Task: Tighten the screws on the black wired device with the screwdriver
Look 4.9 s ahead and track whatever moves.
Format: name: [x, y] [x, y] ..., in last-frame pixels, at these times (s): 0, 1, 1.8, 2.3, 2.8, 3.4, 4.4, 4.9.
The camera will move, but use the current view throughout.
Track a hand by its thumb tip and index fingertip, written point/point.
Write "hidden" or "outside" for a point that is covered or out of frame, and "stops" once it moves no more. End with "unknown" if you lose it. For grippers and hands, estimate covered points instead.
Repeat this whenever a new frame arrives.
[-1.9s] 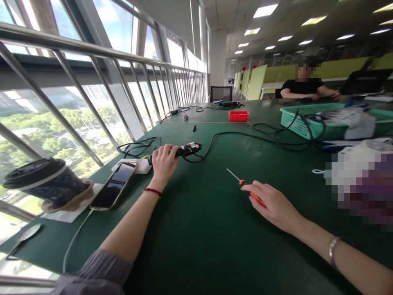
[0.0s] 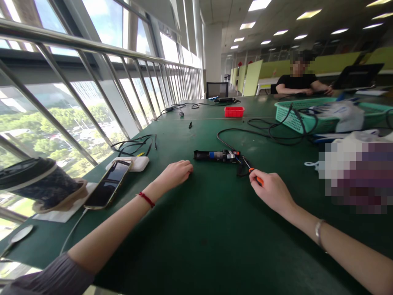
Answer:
black wired device: [217, 157] [213, 157] [211, 157] [211, 157] stops
orange and black screwdriver: [254, 175] [250, 186] [248, 185] stops
left hand: [188, 172]/[191, 173] [210, 161]/[211, 160] [213, 158]/[214, 158] [210, 160]/[214, 157] [214, 161]/[218, 158] [215, 161]/[220, 160] stops
right hand: [253, 180]/[252, 186] [251, 192]/[251, 200] [250, 193]/[250, 199] stops

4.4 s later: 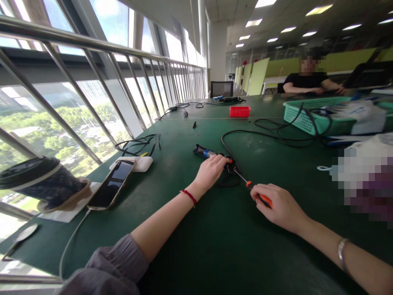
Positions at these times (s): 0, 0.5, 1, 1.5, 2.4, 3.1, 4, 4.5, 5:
black wired device: [215, 157] [215, 156] [216, 158] [215, 160] [218, 163] stops
orange and black screwdriver: [255, 190] [255, 190] [257, 185] [264, 185] [258, 187] [260, 187] [260, 187] [259, 189] [259, 184]
left hand: [225, 164]/[229, 163] [224, 163]/[228, 164] [212, 163]/[216, 152] [213, 166]/[213, 151] [217, 170]/[220, 161] stops
right hand: [258, 200]/[257, 204] [258, 199]/[256, 204] [259, 194]/[254, 183] [264, 193]/[262, 186] [261, 195]/[257, 190] [269, 199]/[271, 186] [269, 194]/[265, 185] [264, 196]/[262, 191] [267, 194]/[268, 183]

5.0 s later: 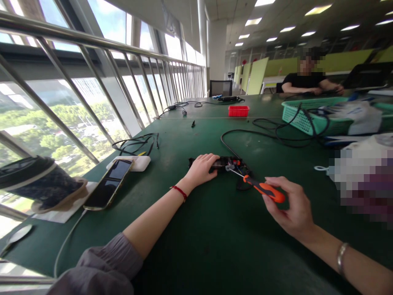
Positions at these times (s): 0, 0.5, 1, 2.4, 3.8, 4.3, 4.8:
right hand: [264, 195]/[265, 183] [264, 195]/[268, 181] [262, 196]/[266, 183] [261, 185]/[259, 175] [269, 189]/[266, 183] [265, 194]/[263, 189] [264, 191]/[268, 180]

